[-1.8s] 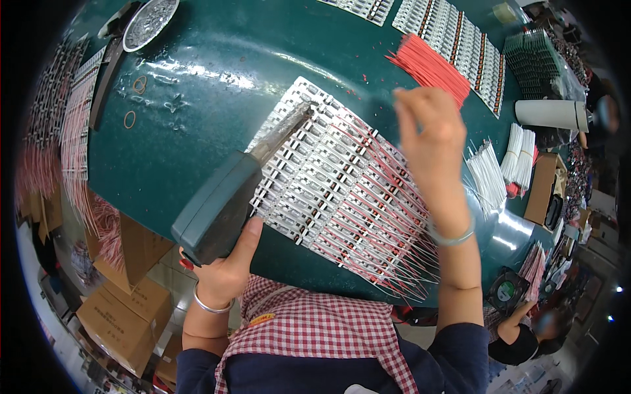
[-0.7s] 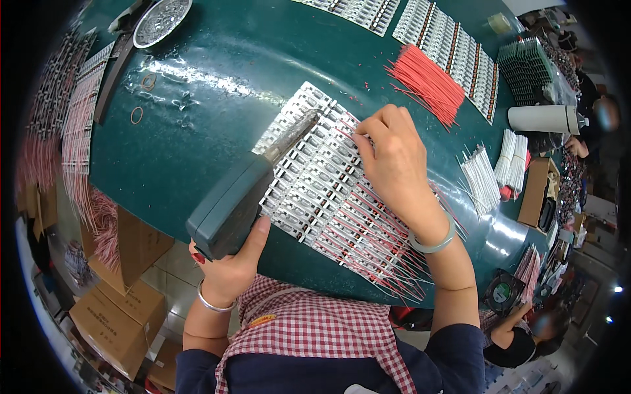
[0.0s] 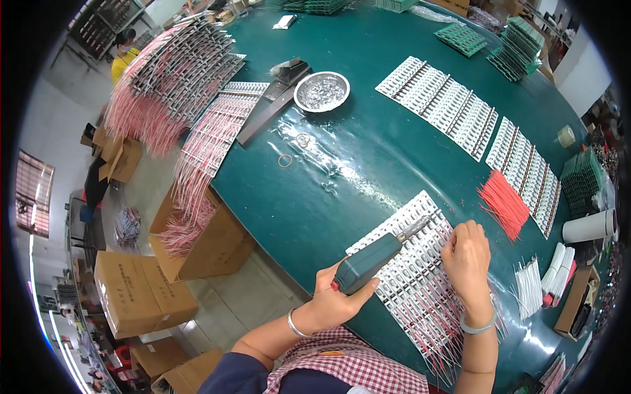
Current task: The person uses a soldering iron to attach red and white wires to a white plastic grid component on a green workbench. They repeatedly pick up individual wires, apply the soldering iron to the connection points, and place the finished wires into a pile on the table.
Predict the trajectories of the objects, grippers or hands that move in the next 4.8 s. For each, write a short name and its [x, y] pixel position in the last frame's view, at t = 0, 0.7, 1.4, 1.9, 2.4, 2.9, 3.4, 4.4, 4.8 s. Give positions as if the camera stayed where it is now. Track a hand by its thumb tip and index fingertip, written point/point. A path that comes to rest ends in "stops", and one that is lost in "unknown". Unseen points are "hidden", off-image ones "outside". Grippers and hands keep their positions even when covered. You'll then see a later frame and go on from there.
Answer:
dark green soldering gun: [375, 259] [376, 257] [323, 223] [275, 107] [292, 185] [291, 209] [280, 215] [339, 247] [368, 263]
small bunch of red wires: hidden hidden hidden hidden hidden hidden [520, 203] [453, 254] [450, 254]
left hand: [376, 284]/[374, 267] [379, 280]/[376, 272] [340, 245]/[332, 229] [293, 130]/[285, 129] [313, 209]/[306, 201] [310, 231]/[303, 220] [300, 239]/[290, 220] [350, 273]/[345, 250] [372, 283]/[369, 270]
right hand: [454, 240]/[457, 241] [439, 235]/[442, 237] [439, 236]/[442, 238] [439, 234]/[442, 237] [496, 211]/[500, 203] [500, 203]/[499, 202] [505, 211]/[502, 207] [442, 250]/[438, 239] [436, 254]/[437, 238]

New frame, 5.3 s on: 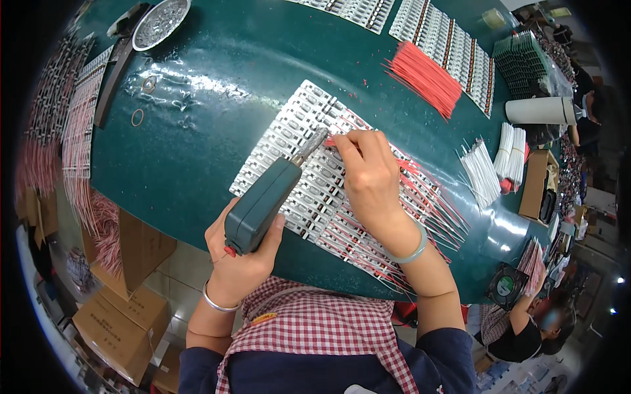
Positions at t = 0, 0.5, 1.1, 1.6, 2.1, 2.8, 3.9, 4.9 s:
dark green soldering gun: [270, 197] [249, 201] [259, 208] [253, 210] [241, 217] [256, 218] [246, 227] [232, 225]
small bunch of red wires: [367, 154] [366, 154] [361, 161] [361, 162] [356, 169] [356, 169] [351, 177] [418, 102]
left hand: [279, 220]/[269, 207] [268, 226]/[255, 213] [271, 229]/[260, 218] [268, 231]/[257, 219] [259, 240]/[247, 223] [265, 239]/[257, 228] [260, 247]/[249, 237] [249, 248]/[237, 233]
right hand: [345, 155]/[341, 136] [344, 155]/[343, 136] [341, 164]/[336, 143] [341, 163]/[335, 143] [337, 174]/[332, 153] [335, 173]/[330, 153] [333, 182]/[325, 161] [396, 110]/[393, 111]

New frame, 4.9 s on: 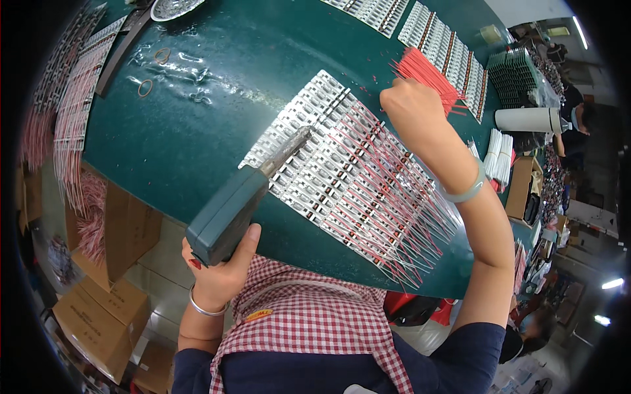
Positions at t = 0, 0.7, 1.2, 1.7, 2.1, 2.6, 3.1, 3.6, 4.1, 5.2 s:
dark green soldering gun: [237, 205] [236, 201] [282, 166] [290, 162] [283, 167] [77, 49] [151, 102] [237, 211] [246, 213] [257, 212]
small bunch of red wires: [419, 101] [385, 152] [381, 137] [380, 136] [379, 136] [383, 137] [378, 150] [359, 170] [355, 165] [353, 164]
left hand: [253, 229]/[241, 214] [252, 222]/[242, 203] [292, 191]/[285, 178] [296, 187]/[289, 174] [288, 187]/[275, 170] [126, 42]/[117, 40] [184, 132]/[179, 107] [256, 236]/[244, 211] [263, 233]/[252, 214] [267, 230]/[261, 218]
right hand: [399, 108]/[396, 108] [368, 147]/[359, 133] [360, 135]/[353, 120] [358, 138]/[351, 119] [357, 138]/[351, 120] [361, 137]/[355, 121] [361, 149]/[351, 131] [344, 172]/[338, 153] [338, 168]/[334, 149] [337, 165]/[331, 146]

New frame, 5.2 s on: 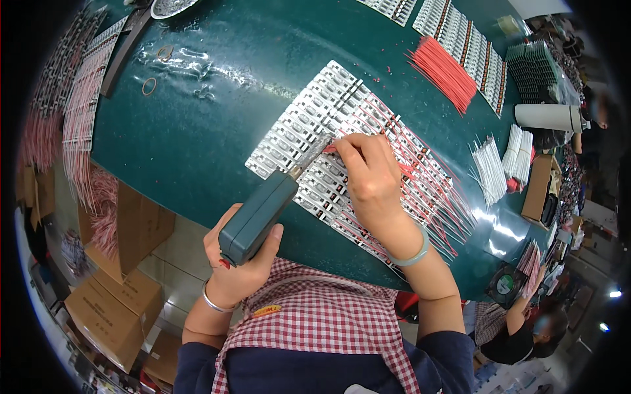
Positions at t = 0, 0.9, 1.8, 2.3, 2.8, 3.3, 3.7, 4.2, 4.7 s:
dark green soldering gun: [265, 210] [252, 215] [254, 220] [253, 221] [242, 229] [251, 227] [252, 227] [241, 234] [250, 233]
small bunch of red wires: [367, 160] [365, 160] [364, 167] [364, 167] [362, 172] [359, 174] [359, 175] [358, 179] [354, 180]
left hand: [276, 228]/[270, 216] [268, 233]/[258, 216] [268, 239]/[261, 225] [268, 238]/[260, 225] [262, 244]/[252, 230] [264, 246]/[257, 233] [264, 246]/[258, 233] [258, 251]/[249, 235] [261, 250]/[254, 238]
right hand: [350, 161]/[343, 141] [351, 161]/[345, 140] [348, 170]/[344, 151] [345, 167]/[344, 151] [345, 175]/[342, 155] [342, 174]/[338, 157] [340, 175]/[337, 157] [339, 179]/[337, 162] [334, 181]/[332, 165]

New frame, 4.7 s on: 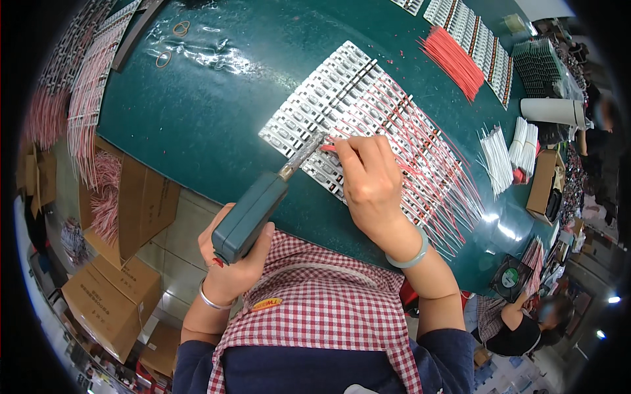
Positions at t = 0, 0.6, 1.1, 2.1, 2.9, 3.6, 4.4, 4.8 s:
dark green soldering gun: [257, 209] [240, 217] [246, 219] [236, 222] [247, 223] [232, 231] [244, 227] [221, 229]
small bunch of red wires: [366, 158] [365, 157] [359, 164] [358, 168] [355, 168] [352, 172] stops
left hand: [268, 227]/[261, 214] [259, 232]/[248, 213] [260, 237]/[253, 221] [253, 238]/[244, 220] [258, 240]/[252, 228] [251, 246]/[241, 230] [255, 246]/[248, 232] [245, 245]/[233, 226]
right hand: [345, 158]/[344, 141] [345, 158]/[344, 141] [341, 165]/[339, 147] [339, 167]/[337, 150] [334, 169]/[332, 155] [334, 175]/[332, 157] [333, 174]/[324, 160] [331, 178]/[329, 162]

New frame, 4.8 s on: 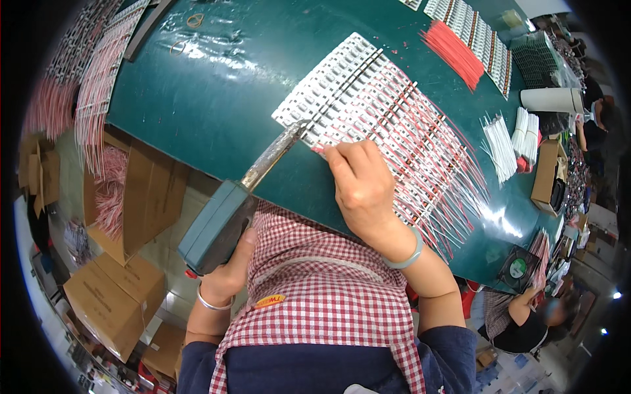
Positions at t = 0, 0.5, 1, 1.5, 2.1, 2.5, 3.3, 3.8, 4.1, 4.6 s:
dark green soldering gun: [225, 218] [214, 195] [211, 172] [213, 185] [196, 204] [213, 215] [243, 228] [234, 231] [243, 226] [249, 223]
small bunch of red wires: [355, 163] [456, 54] hidden hidden hidden hidden hidden hidden hidden hidden
small bunch of white wires: hidden hidden hidden [499, 143] [486, 111] [368, 166] [352, 171] [350, 172] [356, 164] [356, 163]
left hand: [249, 235]/[237, 215] [241, 215]/[225, 189] [241, 195]/[224, 166] [245, 204]/[228, 175] [230, 222]/[204, 192] [241, 236]/[214, 203] [255, 242]/[246, 231] [252, 244]/[242, 229] [257, 240]/[249, 225] [260, 238]/[253, 226]
right hand: [335, 166]/[333, 150] [443, 59]/[440, 49] [485, 155]/[491, 146] [502, 145]/[500, 139] [460, 114]/[459, 111] [340, 168]/[331, 154] [334, 174]/[321, 155] [333, 177]/[324, 155] [340, 169]/[332, 146] [337, 169]/[330, 146]

